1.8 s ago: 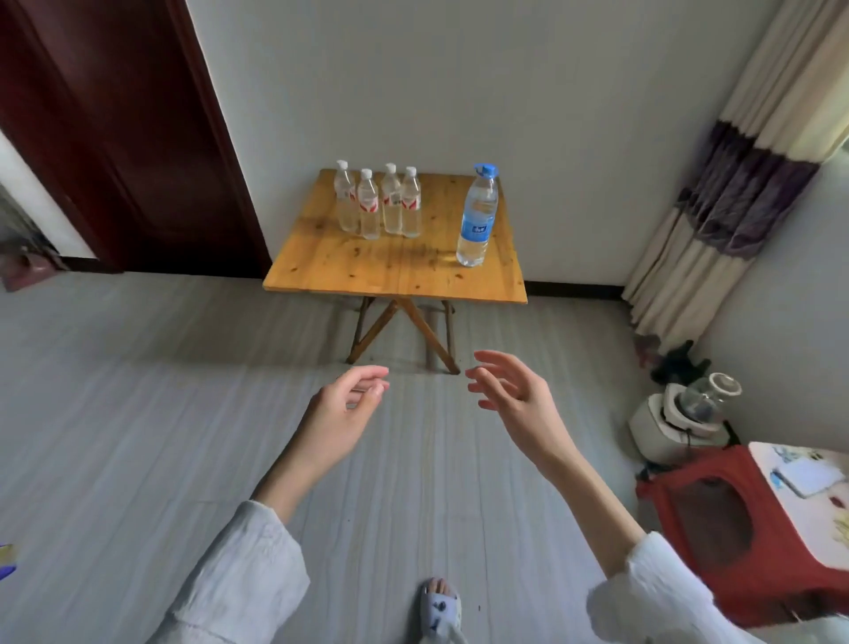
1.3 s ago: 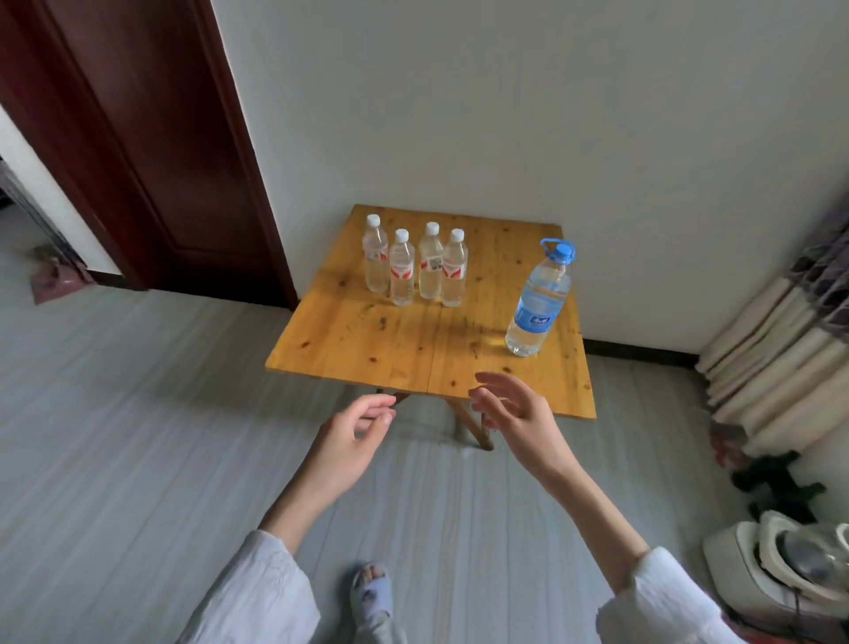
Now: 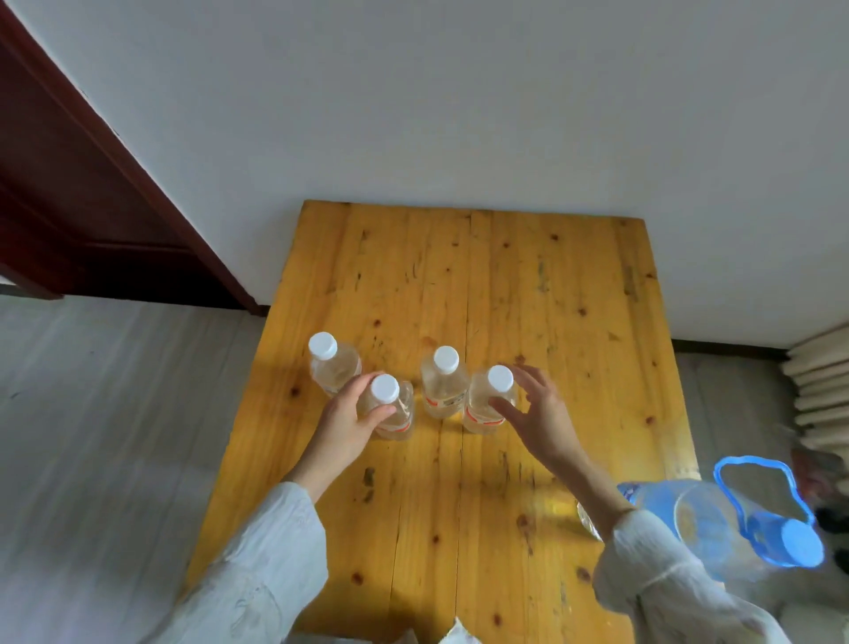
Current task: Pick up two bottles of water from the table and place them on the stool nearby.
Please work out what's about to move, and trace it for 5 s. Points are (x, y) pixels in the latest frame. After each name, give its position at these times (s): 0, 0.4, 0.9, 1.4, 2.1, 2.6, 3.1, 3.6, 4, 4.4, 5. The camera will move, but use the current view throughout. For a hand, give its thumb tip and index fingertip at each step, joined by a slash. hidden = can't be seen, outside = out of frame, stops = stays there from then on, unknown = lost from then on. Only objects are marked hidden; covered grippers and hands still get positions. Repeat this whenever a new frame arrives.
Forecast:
small white-capped water bottle: (390, 405) (391, 407) (397, 518) outside hidden hidden hidden hidden hidden hidden hidden
small white-capped water bottle: (488, 401) (490, 399) (479, 546) outside hidden hidden hidden hidden hidden hidden hidden
left hand: (394, 407)/(388, 374) (398, 412)/(395, 378) (405, 498)/(411, 462) outside unknown
right hand: (488, 400)/(499, 365) (483, 395)/(491, 368) (479, 548)/(504, 514) outside unknown

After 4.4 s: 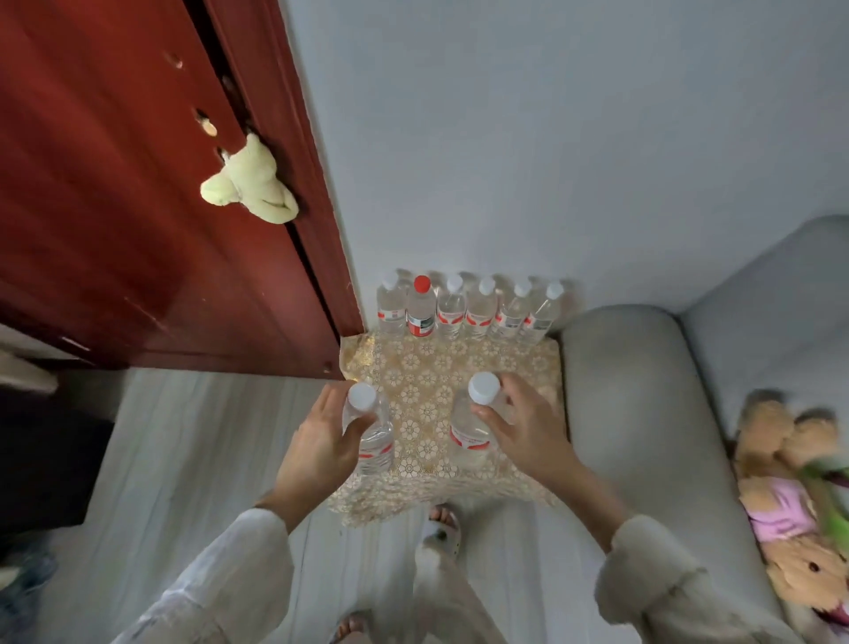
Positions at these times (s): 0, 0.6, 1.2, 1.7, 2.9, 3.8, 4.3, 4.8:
small white-capped water bottle: (370, 429) (390, 334) (393, 319) (388, 314) hidden hidden hidden hidden
small white-capped water bottle: (475, 421) (429, 336) (422, 321) (416, 309) hidden hidden hidden hidden
left hand: (373, 408)/(361, 388) (393, 334)/(389, 320) (395, 320)/(394, 307) (380, 325)/(365, 300) unknown
right hand: (472, 401)/(479, 377) (427, 339)/(426, 319) (422, 324)/(423, 305) (420, 316)/(431, 292) unknown

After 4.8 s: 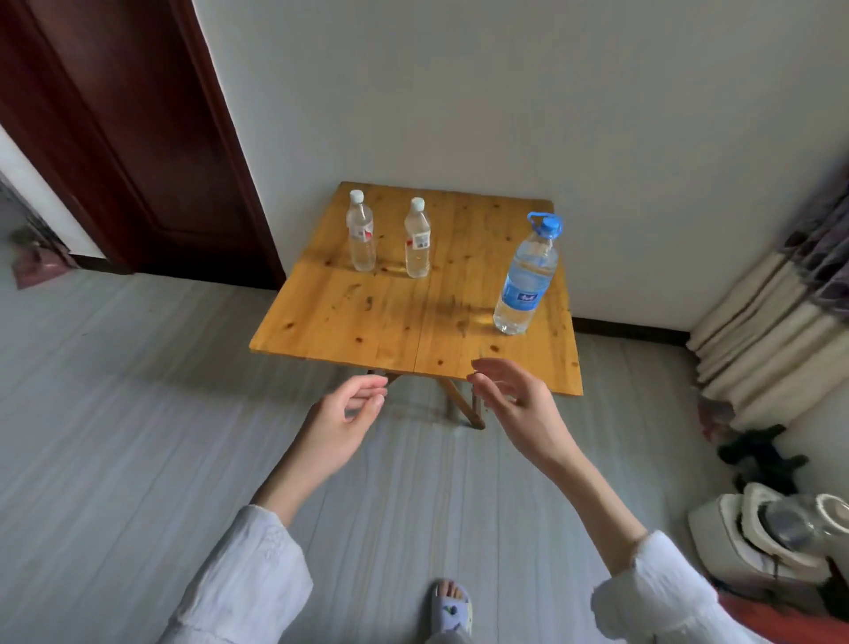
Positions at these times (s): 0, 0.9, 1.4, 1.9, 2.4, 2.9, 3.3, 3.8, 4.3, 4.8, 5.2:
small white-capped water bottle: (361, 232) (361, 232) (361, 228) (371, 227) (372, 230) (414, 246) (469, 403) outside hidden hidden hidden
small white-capped water bottle: (418, 239) (418, 239) (416, 236) (414, 229) (417, 230) (458, 275) (500, 496) hidden hidden hidden hidden
left hand: (382, 394)/(394, 379) (348, 216)/(351, 211) (359, 205)/(355, 197) (374, 202)/(370, 197) (375, 199)/(374, 203) (424, 215)/(429, 221) (490, 381)/(519, 379) unknown
right hand: (474, 374)/(467, 363) (407, 210)/(412, 209) (413, 215)/(423, 209) (407, 201)/(419, 205) (420, 202)/(428, 211) (474, 237)/(481, 246) (543, 467)/(551, 473) unknown

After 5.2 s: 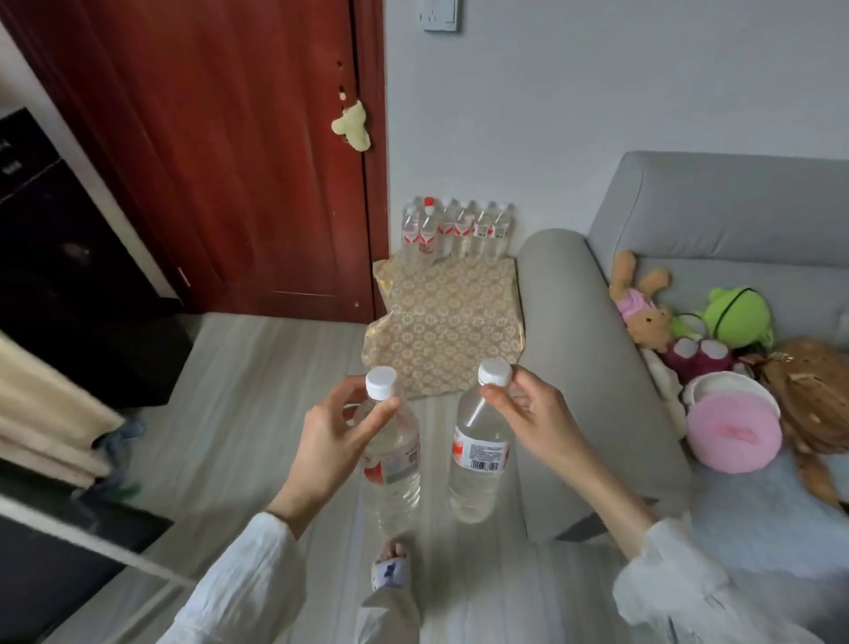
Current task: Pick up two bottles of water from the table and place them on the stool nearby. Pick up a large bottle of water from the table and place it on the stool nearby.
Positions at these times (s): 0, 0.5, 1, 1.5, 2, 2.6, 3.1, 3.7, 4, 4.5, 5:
small white-capped water bottle: (390, 451) (436, 217) (463, 168) (454, 199) (452, 205) (453, 191) (456, 177) hidden hidden hidden hidden
small white-capped water bottle: (482, 445) (486, 234) (493, 182) (475, 213) (466, 209) (467, 206) (470, 178) hidden hidden hidden hidden
left hand: (399, 400)/(390, 391) (440, 218)/(432, 214) (461, 187)/(453, 179) (456, 217)/(453, 213) (449, 222)/(448, 216) (451, 206)/(451, 198) (431, 206)/(427, 204) (355, 365)/(340, 367) outside unknown
right hand: (479, 388)/(480, 377) (488, 227)/(494, 212) (487, 188)/(490, 183) (471, 220)/(475, 217) (464, 219)/(464, 214) (463, 214)/(469, 208) (451, 190)/(446, 193) (338, 303)/(338, 297) (305, 604)/(305, 620) unknown

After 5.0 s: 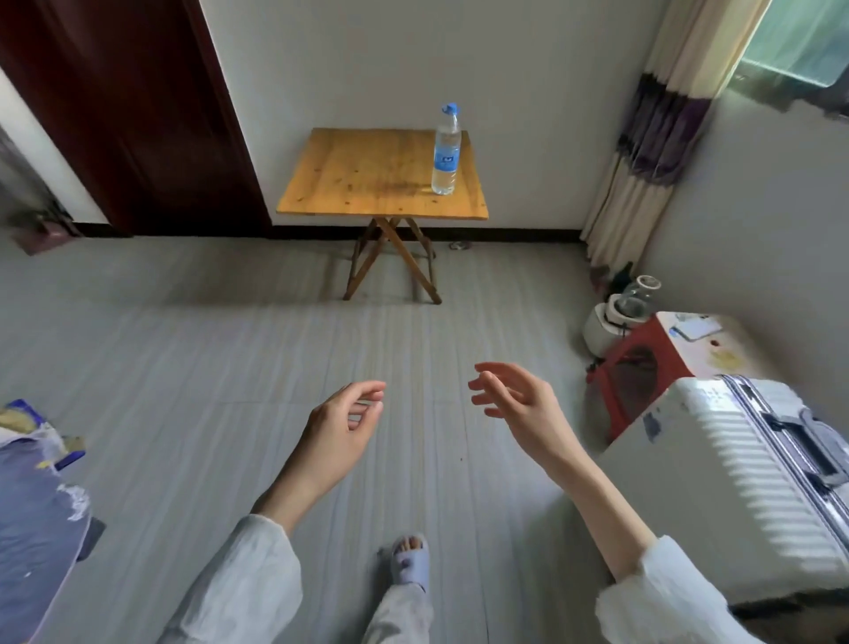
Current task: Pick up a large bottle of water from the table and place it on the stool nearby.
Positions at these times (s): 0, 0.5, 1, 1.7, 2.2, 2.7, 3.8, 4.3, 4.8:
large water bottle with blue cap and handle: (446, 153) (446, 153) (446, 153) (446, 153) (441, 149) (443, 168) (528, 119) (530, 196) (471, 437)
left hand: (377, 403)/(385, 384) (430, 211)/(436, 205) (457, 155)/(460, 148) (445, 135)/(432, 128) (445, 116)/(434, 122) (446, 136)/(433, 141) (512, 89)/(532, 80) (502, 159)/(554, 135) (443, 353)/(535, 381)
right hand: (482, 373)/(472, 370) (498, 187)/(492, 187) (504, 126)/(501, 126) (453, 136)/(461, 133) (445, 134)/(450, 123) (448, 146)/(450, 138) (516, 96)/(540, 93) (504, 161)/(540, 160) (443, 377)/(469, 425)

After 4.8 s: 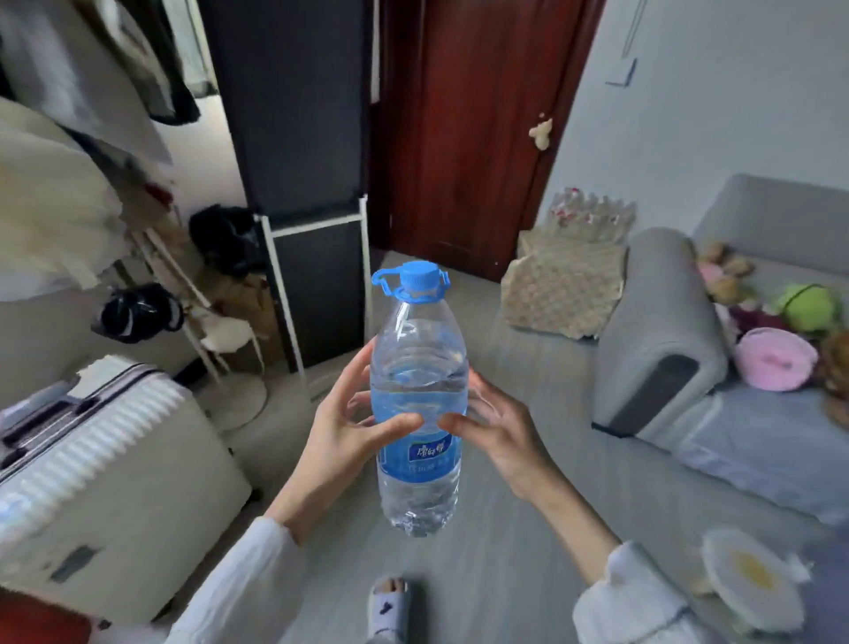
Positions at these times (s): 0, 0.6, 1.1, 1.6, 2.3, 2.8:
large water bottle with blue cap and handle: (419, 404) (523, 229) (563, 175) (581, 158) (620, 192) (615, 218)
left hand: (428, 424)/(388, 338) (525, 214)/(519, 183) (567, 163)/(562, 141) (584, 143)/(581, 136) (627, 183)/(622, 173) (621, 212)/(620, 196)
right hand: (433, 419)/(440, 361) (530, 229)/(537, 209) (571, 173)/(575, 162) (585, 153)/(591, 143) (628, 186)/(633, 180) (621, 213)/(625, 208)

